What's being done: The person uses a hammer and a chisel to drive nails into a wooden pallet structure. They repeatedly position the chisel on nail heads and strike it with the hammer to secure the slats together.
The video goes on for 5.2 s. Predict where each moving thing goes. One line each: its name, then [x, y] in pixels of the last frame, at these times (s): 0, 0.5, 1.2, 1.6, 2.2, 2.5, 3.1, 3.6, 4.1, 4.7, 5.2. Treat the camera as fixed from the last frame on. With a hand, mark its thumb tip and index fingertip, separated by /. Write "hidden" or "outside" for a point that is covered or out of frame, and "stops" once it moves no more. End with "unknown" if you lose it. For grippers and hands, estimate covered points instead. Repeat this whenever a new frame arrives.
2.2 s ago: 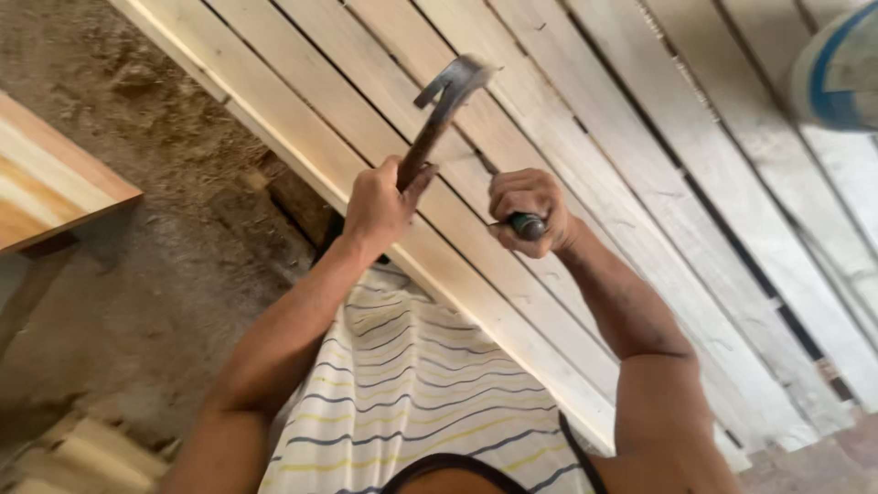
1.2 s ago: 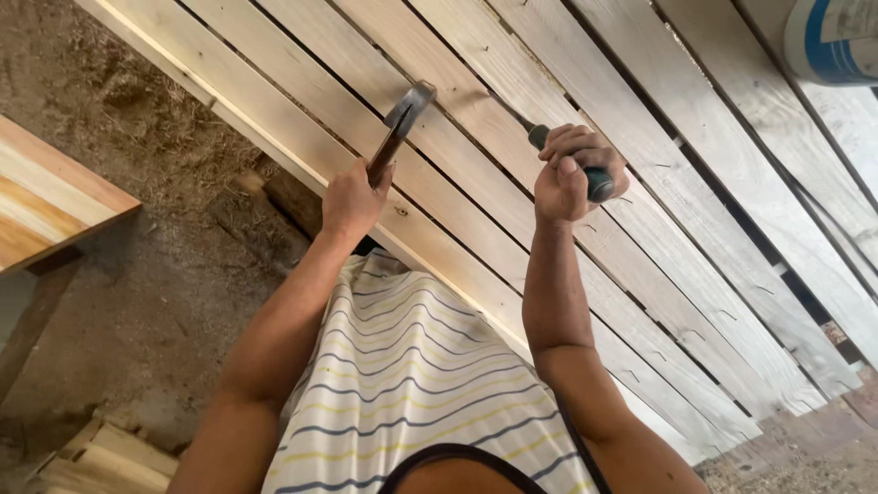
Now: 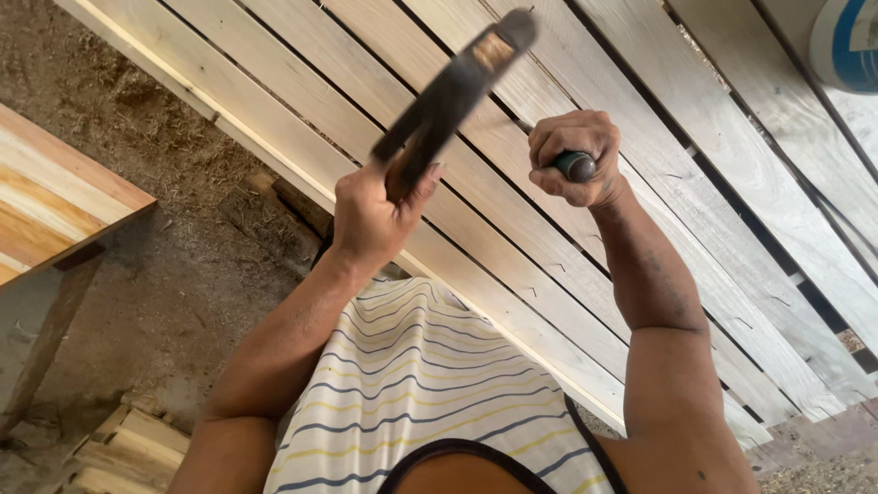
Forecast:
claw hammer with wooden handle: [436, 121] [411, 166] [430, 118] [432, 116] [478, 82] [480, 44] [493, 51] [438, 122] [381, 239] [385, 227] [378, 221]
chisel with green and black handle: [562, 158] [558, 163] [619, 120] [611, 110] [630, 96] [637, 60] [742, 273] [683, 344] [636, 318] stops
left hand: [426, 185]/[418, 173] [443, 151]/[436, 144] [425, 157]/[404, 165] [424, 148]/[406, 159] [487, 96]/[479, 84] [482, 101]/[473, 91] [479, 114]/[454, 118] [427, 169]/[407, 172] [386, 274]/[366, 272] [391, 263]/[381, 265] [391, 256]/[387, 262]
right hand: [536, 173]/[554, 172] [535, 183]/[547, 179] [652, 155]/[656, 161] [613, 109]/[616, 119] [608, 99]/[616, 104] [606, 85]/[616, 85] [784, 279]/[816, 287] [763, 388]/[746, 374] [683, 347]/[680, 345] [624, 325]/[650, 331] [635, 316]/[661, 325]

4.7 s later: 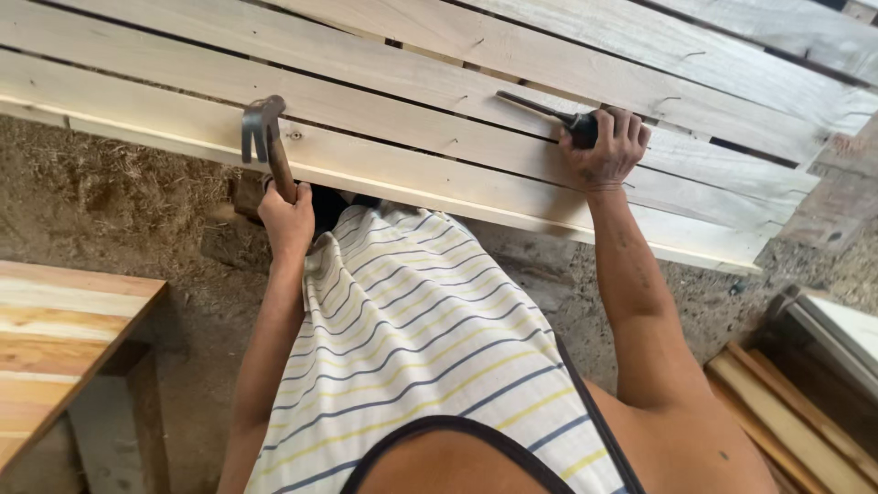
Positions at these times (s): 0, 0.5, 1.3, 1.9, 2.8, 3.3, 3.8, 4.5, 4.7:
claw hammer with wooden handle: [276, 154] [272, 155] [418, 219] [435, 226] [451, 230] [479, 250] [464, 199] [449, 197] [442, 203]
chisel with green and black handle: [565, 121] [570, 116] [583, 159] [544, 208] [573, 194] [573, 187] [575, 195] [702, 201] [705, 229]
left hand: [303, 187]/[298, 195] [304, 184]/[305, 192] [443, 234]/[440, 245] [468, 239]/[467, 249] [482, 244]/[473, 255] [501, 242]/[491, 234] [485, 220]/[475, 234] [469, 222]/[455, 230] [463, 212]/[451, 223]
right hand: [564, 126]/[594, 118] [572, 112]/[604, 106] [586, 175]/[598, 164] [566, 230]/[565, 210] [594, 213]/[587, 185] [595, 209]/[586, 184] [598, 215]/[592, 194] [723, 231]/[728, 204] [730, 246]/[730, 220]

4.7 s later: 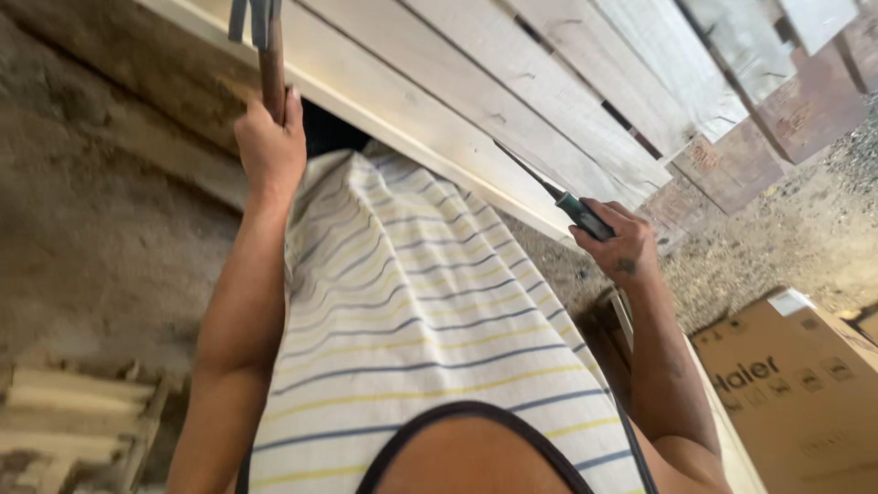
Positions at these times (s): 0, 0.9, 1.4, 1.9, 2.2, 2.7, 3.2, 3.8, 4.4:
claw hammer with wooden handle: [269, 58] [474, 202] [483, 200] [460, 218] [437, 231] [455, 220] [497, 179] [489, 178] [451, 145]
chisel with green and black handle: [564, 200] [569, 204] [573, 210] [583, 221] [584, 227] [586, 226] [590, 214] [592, 220] [576, 238]
left hand: [297, 83]/[282, 95] [472, 237]/[454, 231] [485, 240]/[458, 243] [469, 252]/[452, 259] [455, 262]/[446, 278] [472, 259]/[453, 266] [493, 220]/[474, 222] [486, 213]/[464, 215] [455, 186]/[427, 190]
right hand: [579, 224]/[589, 197] [579, 234]/[588, 204] [580, 237]/[592, 211] [600, 229]/[601, 221] [587, 226]/[581, 232] [566, 235]/[580, 233] [570, 224]/[581, 223] [571, 228]/[582, 227] [556, 242]/[565, 250]

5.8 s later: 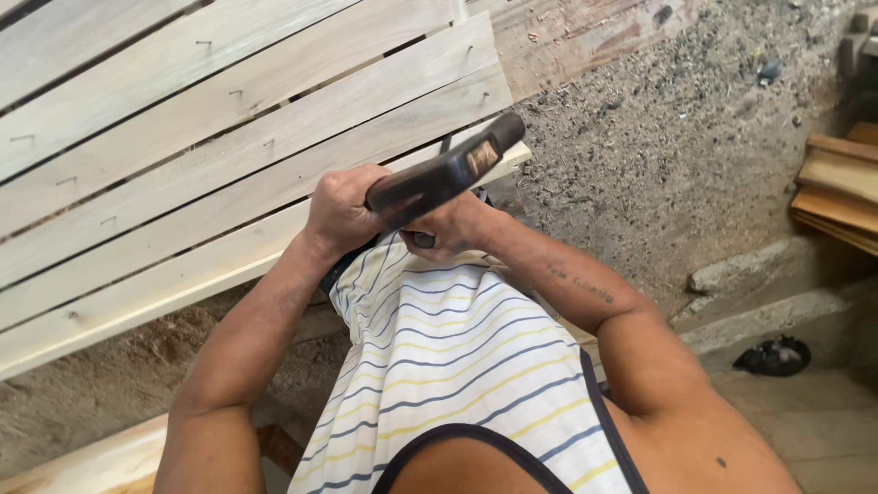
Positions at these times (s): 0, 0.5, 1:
claw hammer with wooden handle: [436, 178] [434, 132] [461, 139]
left hand: [407, 190]/[392, 178] [422, 167]/[399, 167] [436, 170]/[421, 160]

